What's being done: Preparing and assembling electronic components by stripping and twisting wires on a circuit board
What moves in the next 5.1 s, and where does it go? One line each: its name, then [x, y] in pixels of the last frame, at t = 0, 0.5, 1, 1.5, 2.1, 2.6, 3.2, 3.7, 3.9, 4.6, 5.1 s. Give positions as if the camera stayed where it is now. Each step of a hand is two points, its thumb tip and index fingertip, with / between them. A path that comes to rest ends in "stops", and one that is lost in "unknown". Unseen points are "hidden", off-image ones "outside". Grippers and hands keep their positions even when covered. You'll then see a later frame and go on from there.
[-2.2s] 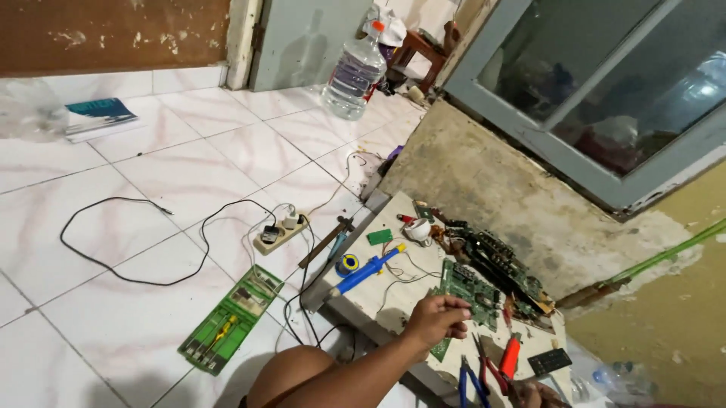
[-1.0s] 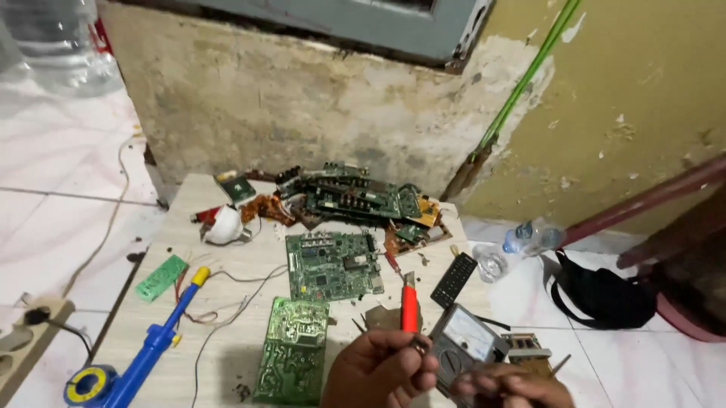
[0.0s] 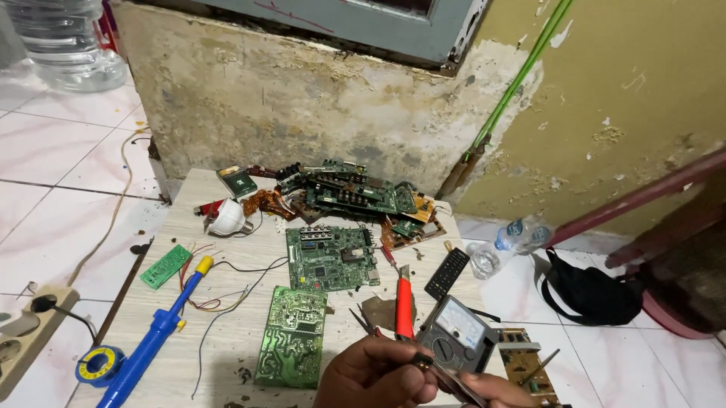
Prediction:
left hand: [411, 378]/[406, 362] [414, 386]/[409, 365] stops
right hand: [491, 399]/[467, 381] [499, 392]/[465, 385] [479, 391]/[493, 383] [509, 397]/[503, 398] [492, 387]/[476, 384] [484, 395]/[471, 383] [498, 399]/[483, 398] [478, 398]/[467, 386] [476, 399]/[466, 388] [481, 399]/[467, 389] [475, 396]/[467, 392]

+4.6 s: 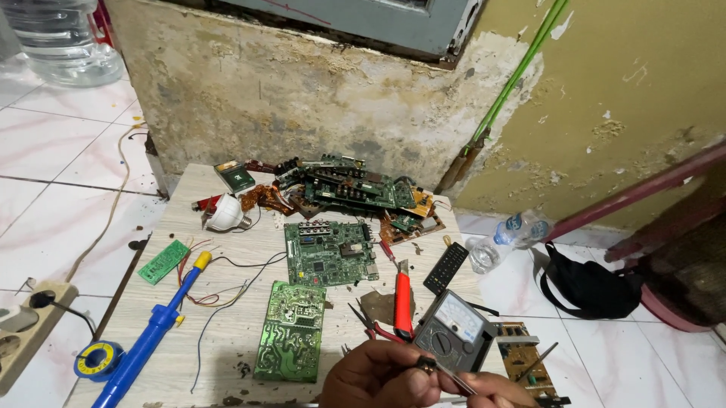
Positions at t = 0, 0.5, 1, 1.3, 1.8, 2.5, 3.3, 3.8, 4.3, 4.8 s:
metal tweezers: [457, 382] [456, 383] [452, 385] [456, 384] [454, 390] [456, 386] [479, 391] [475, 389] [495, 389] [508, 393]
left hand: [413, 380]/[410, 364] [412, 378]/[408, 361] [411, 379]/[407, 365] [411, 377]/[408, 358] [412, 380]/[406, 361] [410, 377]/[406, 355] [414, 374]/[412, 360] [411, 372]/[413, 358] [412, 371]/[412, 354] [409, 376]/[416, 349]
right hand: [478, 392]/[464, 382] [472, 388]/[464, 384] [463, 390]/[448, 381] [482, 391]/[472, 382] [465, 403]/[456, 389] [477, 394]/[475, 391] [477, 397]/[495, 391] [474, 397]/[489, 389] [490, 391]/[506, 379] [484, 388]/[480, 365]

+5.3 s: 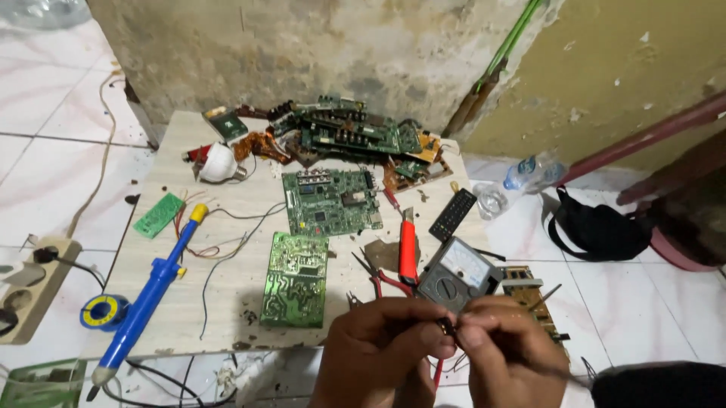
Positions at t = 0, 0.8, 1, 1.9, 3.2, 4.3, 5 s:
small black electronic component: [447, 326] [434, 317] [435, 315] [441, 323] [441, 323] [442, 326] [442, 336]
metal tweezers: [524, 366] [501, 356] [510, 353] [494, 369] [526, 380] [509, 381] [518, 380]
left hand: [430, 339]/[436, 318] [429, 341]/[431, 309] [427, 338]/[431, 310] [433, 342]/[433, 317] [430, 338]/[436, 312] [427, 341]/[438, 317] [437, 361]/[437, 332]
right hand: [467, 333]/[470, 327] [450, 333]/[446, 330] [454, 331]/[453, 328] [451, 332]/[454, 329] [457, 344]/[461, 338] [453, 339]/[462, 336] [451, 351]/[455, 346]

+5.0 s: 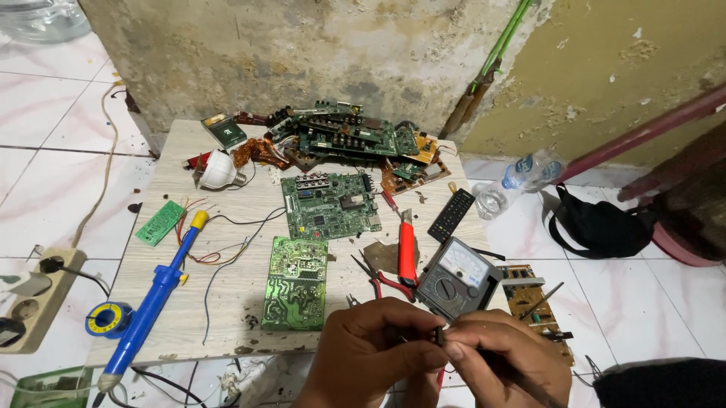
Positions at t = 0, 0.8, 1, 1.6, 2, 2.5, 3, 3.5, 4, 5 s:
small black electronic component: [439, 335] [417, 306] [415, 303] [423, 317] [427, 324] [429, 329] [427, 331] [426, 333] [409, 313] [402, 318]
metal tweezers: [516, 377] [529, 351] [511, 342] [470, 356] [474, 355] [477, 359] [477, 360] [473, 361] [452, 353] [436, 340]
left hand: [435, 359]/[434, 331] [407, 313]/[423, 298] [402, 311]/[420, 294] [412, 320]/[428, 306] [417, 329]/[431, 313] [416, 333]/[430, 318] [413, 334]/[427, 321] [413, 339]/[425, 322] [398, 319]/[409, 302] [393, 328]/[404, 308]
right hand: [449, 349]/[453, 345] [624, 361]/[518, 323] [542, 345]/[528, 341] [475, 374]/[504, 364] [469, 368]/[497, 360] [465, 370]/[501, 357] [465, 378]/[502, 363] [465, 382]/[500, 373] [444, 369]/[459, 355] [443, 371]/[473, 364]

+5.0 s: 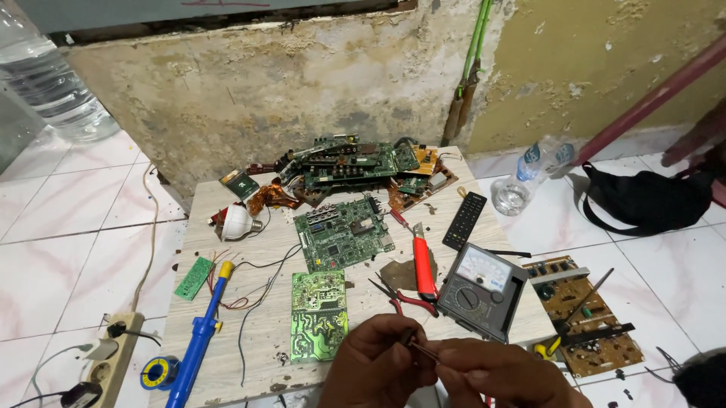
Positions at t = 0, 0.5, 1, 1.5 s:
small black electronic component: [408, 339] [407, 341] [393, 317] [368, 321]
metal tweezers: [437, 358] [436, 361] [499, 354] [455, 350]
left hand: [399, 350]/[411, 329] [404, 356]/[407, 331] [387, 324]/[394, 305] [382, 338]/[362, 315]
right hand: [451, 390]/[473, 379] [433, 371]/[465, 368] [461, 352]/[490, 349] [479, 361]/[489, 352]

